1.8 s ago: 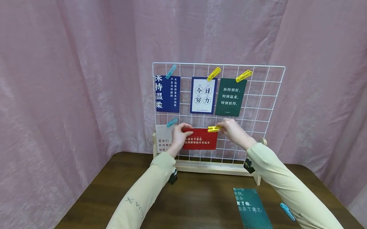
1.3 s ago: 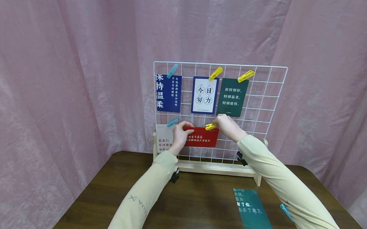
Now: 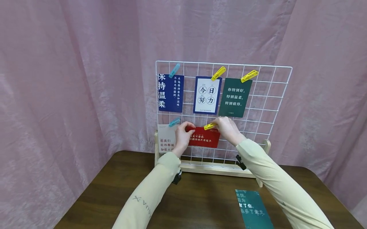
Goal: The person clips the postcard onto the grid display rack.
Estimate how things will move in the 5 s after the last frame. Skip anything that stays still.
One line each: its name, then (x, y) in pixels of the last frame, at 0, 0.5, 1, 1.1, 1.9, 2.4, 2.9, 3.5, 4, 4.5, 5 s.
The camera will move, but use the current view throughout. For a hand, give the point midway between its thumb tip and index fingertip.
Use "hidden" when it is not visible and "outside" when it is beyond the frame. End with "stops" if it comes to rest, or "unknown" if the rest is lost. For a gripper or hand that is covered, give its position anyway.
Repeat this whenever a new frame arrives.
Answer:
left hand: (193, 128) (190, 127) (195, 127) (197, 128) (212, 139) (219, 151) (225, 160) (228, 168) (232, 176) (236, 183) (239, 190)
right hand: (210, 126) (213, 125) (216, 129) (218, 129) (230, 140) (236, 150) (237, 160) (243, 174) (249, 181) (255, 186) (264, 191)

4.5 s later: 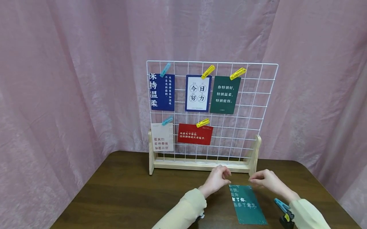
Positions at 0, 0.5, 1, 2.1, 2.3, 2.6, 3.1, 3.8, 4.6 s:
teal postcard with silver lettering: (247, 204) (247, 204) (247, 204) (248, 204) (247, 204) (247, 203) (248, 202) (252, 201) (236, 173)
blue clothespin: (282, 206) (282, 206) (282, 206) (282, 206) (281, 205) (279, 204) (277, 198) (272, 193) (266, 181)
left hand: (228, 178) (232, 185) (233, 188) (233, 192) (233, 193) (231, 193) (233, 190) (235, 187) (223, 161)
right hand: (247, 180) (255, 185) (264, 191) (278, 203) (279, 205) (280, 207) (277, 200) (270, 194) (266, 181)

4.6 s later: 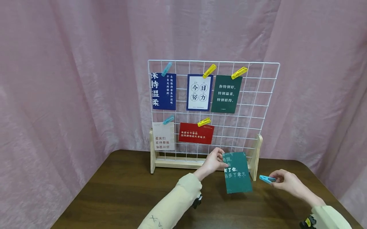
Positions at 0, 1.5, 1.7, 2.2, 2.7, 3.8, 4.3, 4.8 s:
teal postcard with silver lettering: (237, 172) (225, 149) (226, 147) (228, 143) (226, 141) (224, 138) stops
blue clothespin: (267, 180) (253, 148) (251, 145) (249, 137) (248, 131) (244, 127) (243, 127) (241, 127)
left hand: (224, 160) (216, 138) (216, 137) (216, 135) (216, 133) (215, 130) stops
right hand: (267, 180) (252, 148) (251, 145) (250, 137) (250, 130) (246, 126) stops

